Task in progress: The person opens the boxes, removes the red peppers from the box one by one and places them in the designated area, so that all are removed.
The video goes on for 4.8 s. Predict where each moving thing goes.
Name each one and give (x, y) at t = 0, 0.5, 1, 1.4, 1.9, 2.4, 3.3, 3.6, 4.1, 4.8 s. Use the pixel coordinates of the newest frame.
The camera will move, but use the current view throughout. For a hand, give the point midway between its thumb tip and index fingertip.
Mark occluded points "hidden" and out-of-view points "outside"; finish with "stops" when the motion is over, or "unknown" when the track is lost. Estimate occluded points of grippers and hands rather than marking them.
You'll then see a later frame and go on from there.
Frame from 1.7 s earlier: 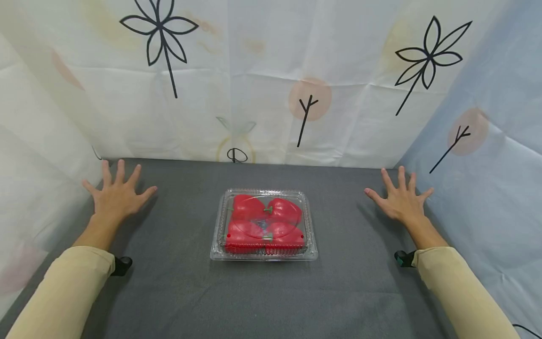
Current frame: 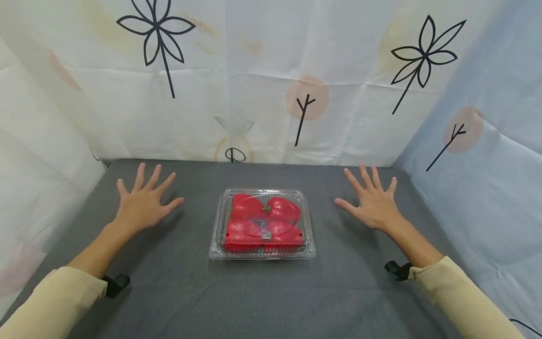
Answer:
left hand: (175, 187) (197, 205) (212, 223) (213, 222) (212, 226) (211, 227) (215, 236) stops
right hand: (341, 186) (307, 210) (287, 239) (279, 244) (268, 249) (257, 256) (241, 258) (238, 259) (234, 259) (232, 259)

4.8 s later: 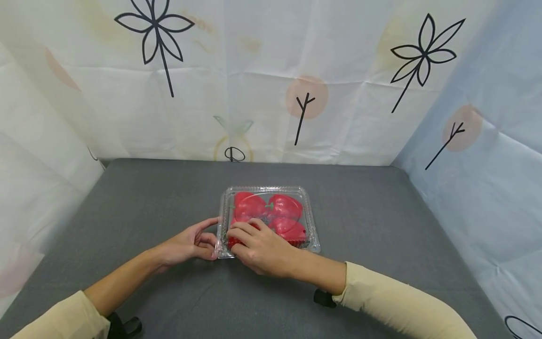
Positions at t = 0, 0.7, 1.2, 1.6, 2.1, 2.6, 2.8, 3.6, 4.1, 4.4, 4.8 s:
right hand: (233, 258) (234, 258) (234, 257) (234, 257) (235, 257) (235, 256) (234, 257) (252, 248) (287, 226) (290, 226) (294, 228)

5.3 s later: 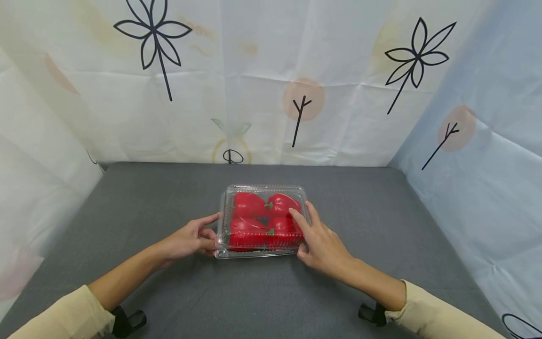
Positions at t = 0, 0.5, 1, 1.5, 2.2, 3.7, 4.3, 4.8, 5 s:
left hand: (218, 229) (216, 228) (214, 229) (215, 229) (217, 231) (216, 241) stops
right hand: (295, 230) (296, 230) (297, 229) (298, 218) (305, 179) (298, 183) (292, 193) (284, 235) (283, 236)

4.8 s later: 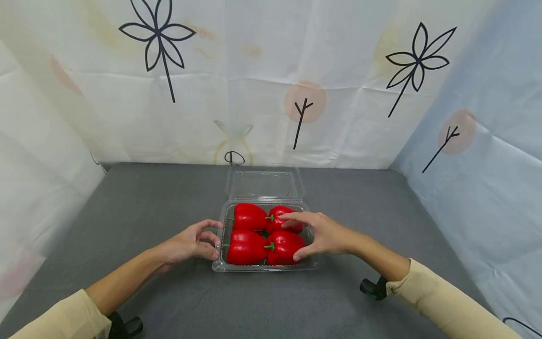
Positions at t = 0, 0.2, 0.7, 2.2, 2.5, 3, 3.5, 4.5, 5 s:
red bell pepper: (286, 249) (286, 249) (287, 249) (286, 247) (285, 245) (286, 243) (288, 238) (342, 175) (356, 181)
right hand: (285, 236) (285, 237) (280, 246) (285, 249) (285, 246) (286, 243) (287, 232) (346, 167) (359, 173)

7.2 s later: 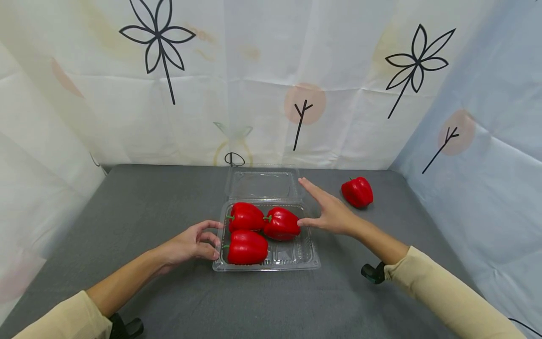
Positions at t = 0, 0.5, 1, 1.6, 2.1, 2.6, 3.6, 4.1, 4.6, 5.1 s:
red bell pepper: (282, 224) (282, 224) (282, 224) (280, 223) (285, 223) (297, 211) (331, 179) (331, 186) (326, 191) (327, 193)
right hand: (297, 202) (286, 227) (281, 227) (279, 221) (283, 219) (297, 207) (335, 177) (335, 183) (328, 191) (330, 195)

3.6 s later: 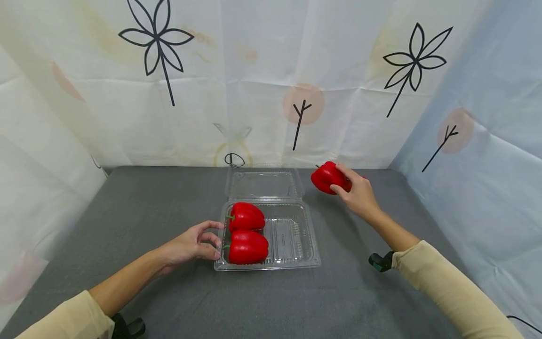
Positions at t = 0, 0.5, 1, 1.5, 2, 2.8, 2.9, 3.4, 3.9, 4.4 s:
red bell pepper: (330, 178) (331, 185) (326, 191) stops
right hand: (334, 176) (335, 182) (328, 190) (330, 194) (319, 188) (255, 231) (252, 236) (243, 241) (240, 245) (239, 247)

